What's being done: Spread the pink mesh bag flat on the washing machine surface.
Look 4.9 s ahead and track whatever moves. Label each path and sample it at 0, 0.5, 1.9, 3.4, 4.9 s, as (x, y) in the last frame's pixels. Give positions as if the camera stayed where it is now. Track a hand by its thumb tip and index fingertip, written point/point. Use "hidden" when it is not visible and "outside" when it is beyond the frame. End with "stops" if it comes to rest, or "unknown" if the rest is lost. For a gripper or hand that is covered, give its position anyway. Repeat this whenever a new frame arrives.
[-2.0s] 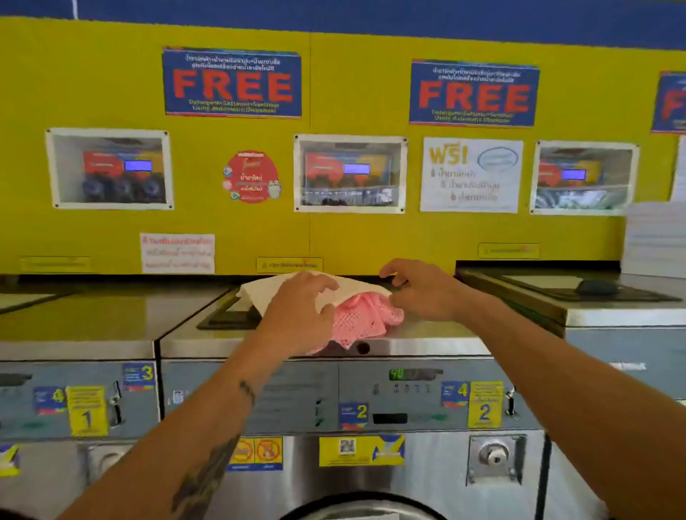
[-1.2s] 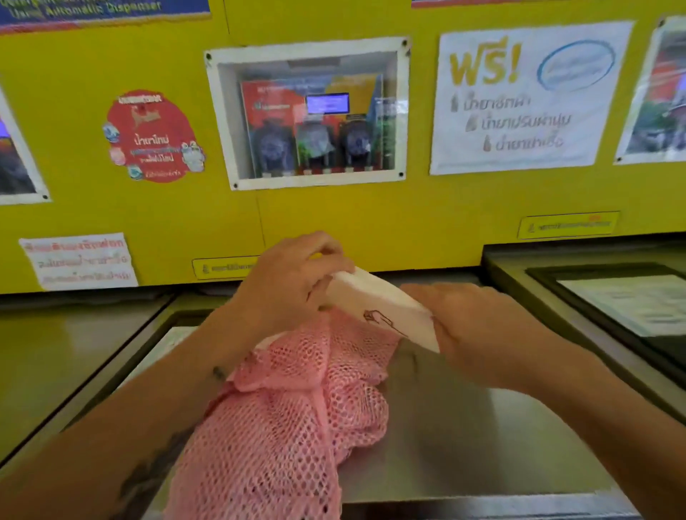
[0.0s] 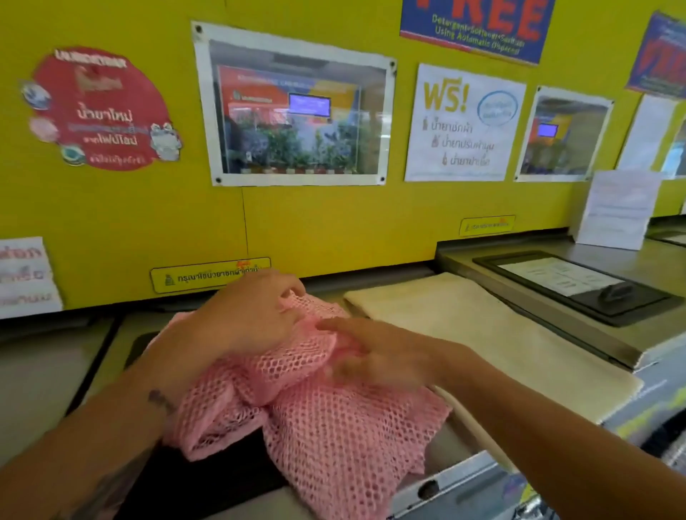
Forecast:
pink mesh bag: (300, 386) (312, 347) (194, 353) (184, 416) (133, 419)
left hand: (309, 308)/(309, 292) (272, 290)/(289, 273) (129, 336)/(131, 309) (227, 346)/(229, 328) (226, 392)/(261, 333)
right hand: (323, 371)/(312, 328) (357, 309)/(331, 300) (302, 357)/(303, 346) (294, 315)/(281, 309) (343, 352)/(314, 356)

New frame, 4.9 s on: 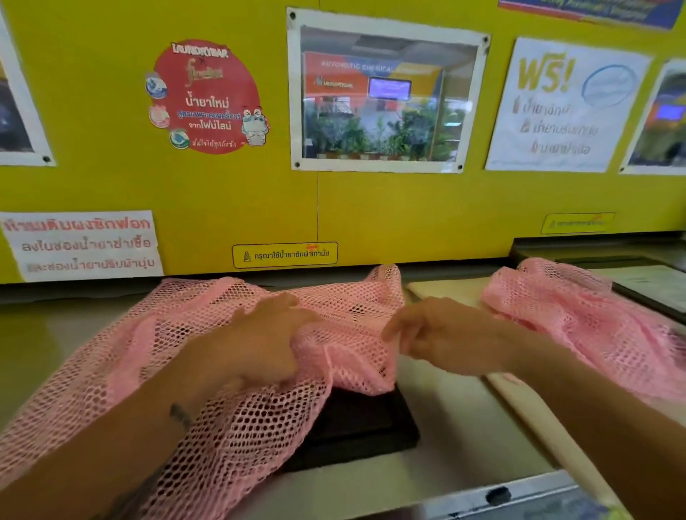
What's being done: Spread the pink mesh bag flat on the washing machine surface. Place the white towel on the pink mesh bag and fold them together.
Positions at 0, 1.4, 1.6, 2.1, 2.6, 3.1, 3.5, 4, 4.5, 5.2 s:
pink mesh bag: (225, 375) (248, 400) (259, 392) (278, 388) (248, 401) (253, 411) (287, 442) (262, 426) (264, 422) (516, 322)
pink mesh bag: (590, 327) (590, 327) (590, 327) (590, 327) (590, 327) (590, 327) (590, 327) (590, 327) (590, 327) outside
left hand: (296, 365)/(329, 314) (338, 341)/(336, 303) (327, 371)/(336, 329) (323, 332)/(302, 303) (321, 328)/(306, 295) (390, 360)/(379, 336) (395, 392)/(403, 355) (292, 351)/(279, 316) (237, 339)/(221, 313) (505, 329)/(484, 304)
right hand: (411, 341)/(381, 342) (455, 378)/(438, 388) (441, 310)/(421, 310) (374, 320)/(379, 324) (385, 326)/(381, 314) (451, 448)/(429, 426) (410, 362)/(391, 341) (390, 351)/(375, 328) (415, 322)/(392, 308) (573, 315)/(546, 316)

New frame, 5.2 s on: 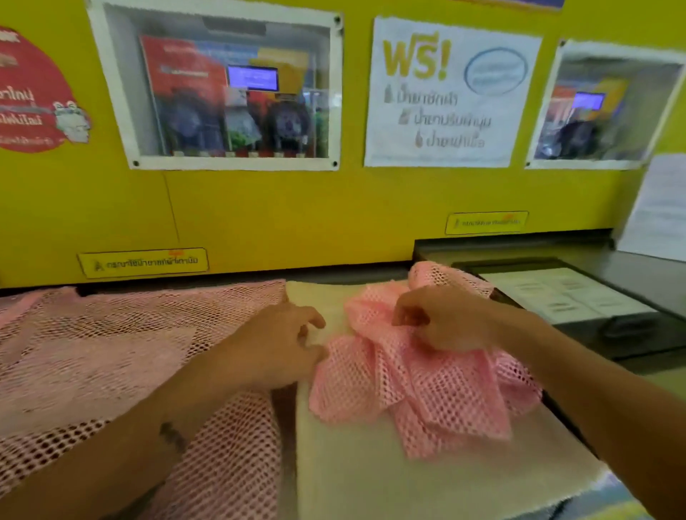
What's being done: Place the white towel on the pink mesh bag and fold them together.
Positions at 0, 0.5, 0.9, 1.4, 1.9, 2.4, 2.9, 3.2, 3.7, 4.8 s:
pink mesh bag: (429, 365) (505, 341) (459, 343) (380, 346) (312, 362) (328, 332) (362, 325) (277, 299) (78, 314) outside
left hand: (333, 348)/(327, 318) (312, 262)/(322, 278) (325, 280)/(330, 267) (307, 284)/(307, 303) (184, 288)/(201, 279) (391, 425)/(386, 377) (272, 214)/(284, 225) (144, 137)/(161, 135) outside outside
right hand: (422, 330)/(395, 331) (435, 342)/(411, 313) (388, 257)/(385, 257) (385, 323)/(370, 304) (349, 288)/(385, 299) (395, 267)/(389, 275) (405, 268)/(383, 252) (365, 302)/(355, 293) (307, 207)/(321, 216) outside

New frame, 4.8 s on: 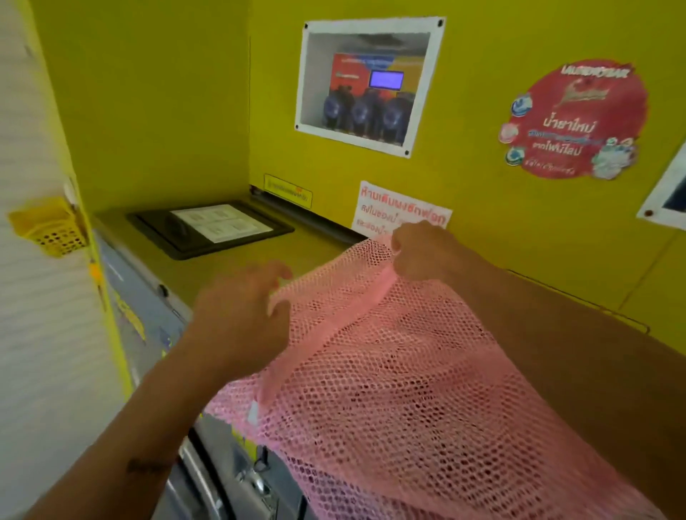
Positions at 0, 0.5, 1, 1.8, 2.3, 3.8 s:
pink mesh bag: (397, 381) (415, 386) (427, 402) (490, 415) (497, 416) outside
left hand: (289, 300)/(292, 275) (352, 331)/(351, 301) outside/(639, 468) outside/(569, 466) (583, 379)/(561, 384) outside
right hand: (402, 264)/(400, 252) (458, 299)/(447, 284) (638, 399)/(604, 377) (661, 430)/(628, 429) (566, 448)/(545, 379) outside

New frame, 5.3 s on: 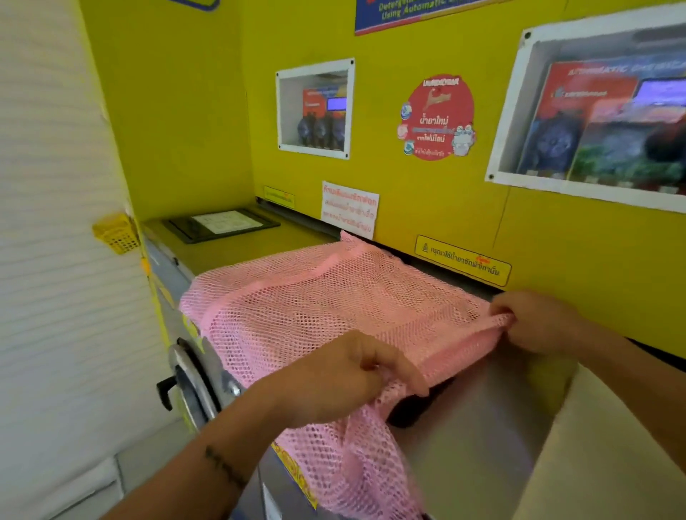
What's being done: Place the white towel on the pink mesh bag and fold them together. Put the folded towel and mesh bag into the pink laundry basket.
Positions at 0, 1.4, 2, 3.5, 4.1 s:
white towel: (606, 461) (606, 461) (606, 461) (314, 291) (255, 301)
pink mesh bag: (359, 450) (237, 262) (139, 302) stops
left hand: (383, 375)/(428, 388) (288, 288)/(300, 267) (416, 306)/(430, 295) (263, 256)/(278, 249) (214, 288)/(230, 274)
right hand: (509, 331)/(495, 328) (350, 257)/(348, 257) (545, 341)/(535, 325) (389, 236)/(387, 231) (303, 284)/(312, 271)

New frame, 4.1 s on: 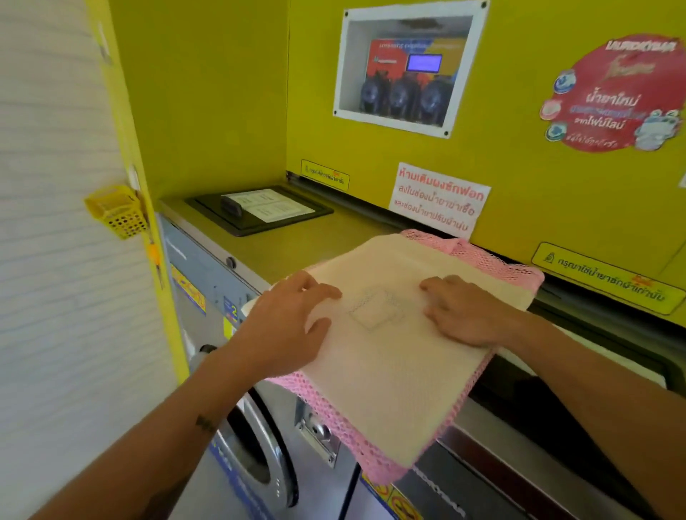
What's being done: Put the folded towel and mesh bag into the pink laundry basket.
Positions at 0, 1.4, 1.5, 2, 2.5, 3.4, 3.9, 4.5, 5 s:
white towel: (391, 338) (570, 348) (661, 348) (542, 207) (527, 270) (502, 381) (486, 457) outside outside
pink mesh bag: (370, 450) (500, 427) (566, 405) (452, 291) (444, 284) (436, 313) (430, 350) outside outside
left hand: (329, 318)/(338, 293) (400, 406)/(437, 378) (431, 379)/(475, 370) (424, 220)/(460, 207) (464, 262)/(453, 248) (369, 283)/(350, 276) (378, 346)/(344, 282) outside/(154, 434) outside
right hand: (425, 305)/(423, 284) (536, 432)/(504, 416) (600, 409)/(592, 426) (511, 248)/(500, 191) (495, 263)/(488, 242) (475, 301)/(475, 254) (465, 342)/(450, 250) (314, 498)/(265, 434) outside

